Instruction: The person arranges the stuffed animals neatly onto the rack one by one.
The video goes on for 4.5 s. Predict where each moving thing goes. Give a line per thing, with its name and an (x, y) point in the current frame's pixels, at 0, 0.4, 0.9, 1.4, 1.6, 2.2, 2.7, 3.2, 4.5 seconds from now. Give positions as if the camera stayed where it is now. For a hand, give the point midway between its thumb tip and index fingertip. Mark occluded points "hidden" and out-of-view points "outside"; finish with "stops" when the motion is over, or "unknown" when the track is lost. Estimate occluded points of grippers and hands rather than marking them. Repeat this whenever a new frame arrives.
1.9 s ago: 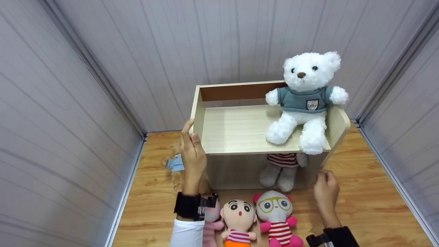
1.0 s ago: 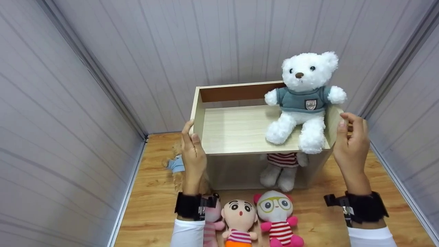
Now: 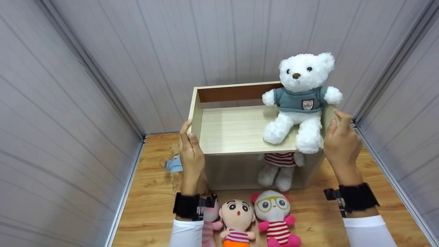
brown teddy bear in blue shirt: (175, 165) (175, 165) (175, 165) (175, 165) (175, 165) (175, 165) (175, 165) (175, 165) (170, 178)
left hand: (190, 126) (190, 126) (190, 126) (190, 126) (191, 129) (191, 154) (187, 173) (184, 185) (175, 200)

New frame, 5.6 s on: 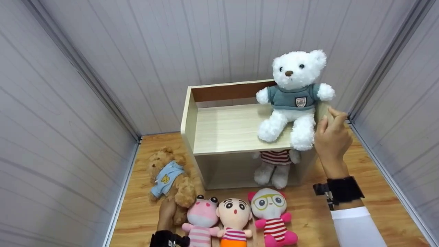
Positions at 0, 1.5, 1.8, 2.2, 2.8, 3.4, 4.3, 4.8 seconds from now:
brown teddy bear in blue shirt: (170, 180) (171, 180) (166, 178) (138, 161) (137, 140) (192, 135) (214, 125) (210, 112)
left hand: (173, 195) (172, 192) (168, 188) (148, 171) (147, 151) (186, 145) (209, 135) (206, 122)

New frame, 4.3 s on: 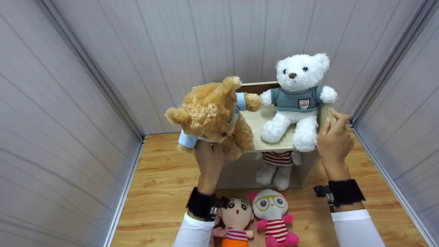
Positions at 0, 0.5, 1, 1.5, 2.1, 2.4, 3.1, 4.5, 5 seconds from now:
brown teddy bear in blue shirt: (218, 123) (214, 111) (212, 103) stops
pink frog plush: (216, 223) (216, 223) (216, 223) (216, 223) (216, 223) (216, 223) (216, 223) (208, 220) (208, 220)
left hand: (213, 135) (210, 122) (205, 117) (206, 115) (205, 116) (206, 119) (208, 145) (203, 204) (201, 205)

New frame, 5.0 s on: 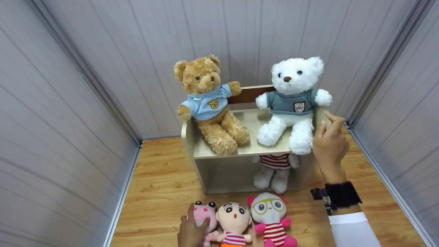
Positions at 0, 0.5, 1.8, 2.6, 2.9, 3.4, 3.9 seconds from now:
pink frog plush: (205, 225) (205, 225) (202, 220) (209, 210) (215, 199) (226, 190) (228, 182)
left hand: (199, 210) (202, 211) (196, 203) (203, 192) (210, 183) (221, 173) (224, 165)

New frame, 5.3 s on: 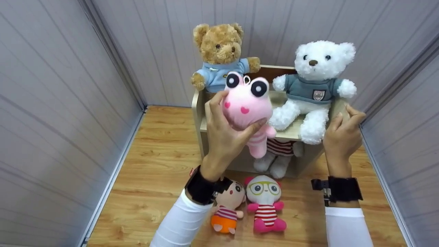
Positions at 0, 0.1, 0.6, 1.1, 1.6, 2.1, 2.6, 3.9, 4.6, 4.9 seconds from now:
pink frog plush: (250, 120) (252, 115) (259, 99) (267, 83) (270, 79) (270, 86) (270, 85) (266, 85) stops
left hand: (244, 106) (245, 99) (252, 82) (261, 65) (270, 62) (269, 70) (267, 69) (255, 136) (234, 171) (230, 181)

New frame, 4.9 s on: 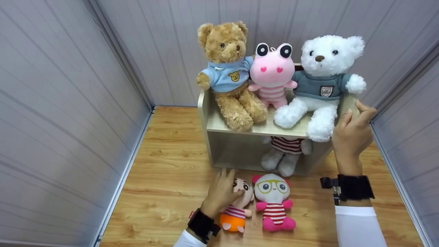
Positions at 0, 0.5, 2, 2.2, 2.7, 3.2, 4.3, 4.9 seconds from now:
Shin-chan doll in orange shorts: (237, 204) (238, 204) (237, 201) (236, 196) (238, 172) (241, 155) (241, 141) (238, 142)
left hand: (238, 179) (237, 192) (235, 188) (234, 183) (234, 162) (234, 144) (235, 132) (230, 132)

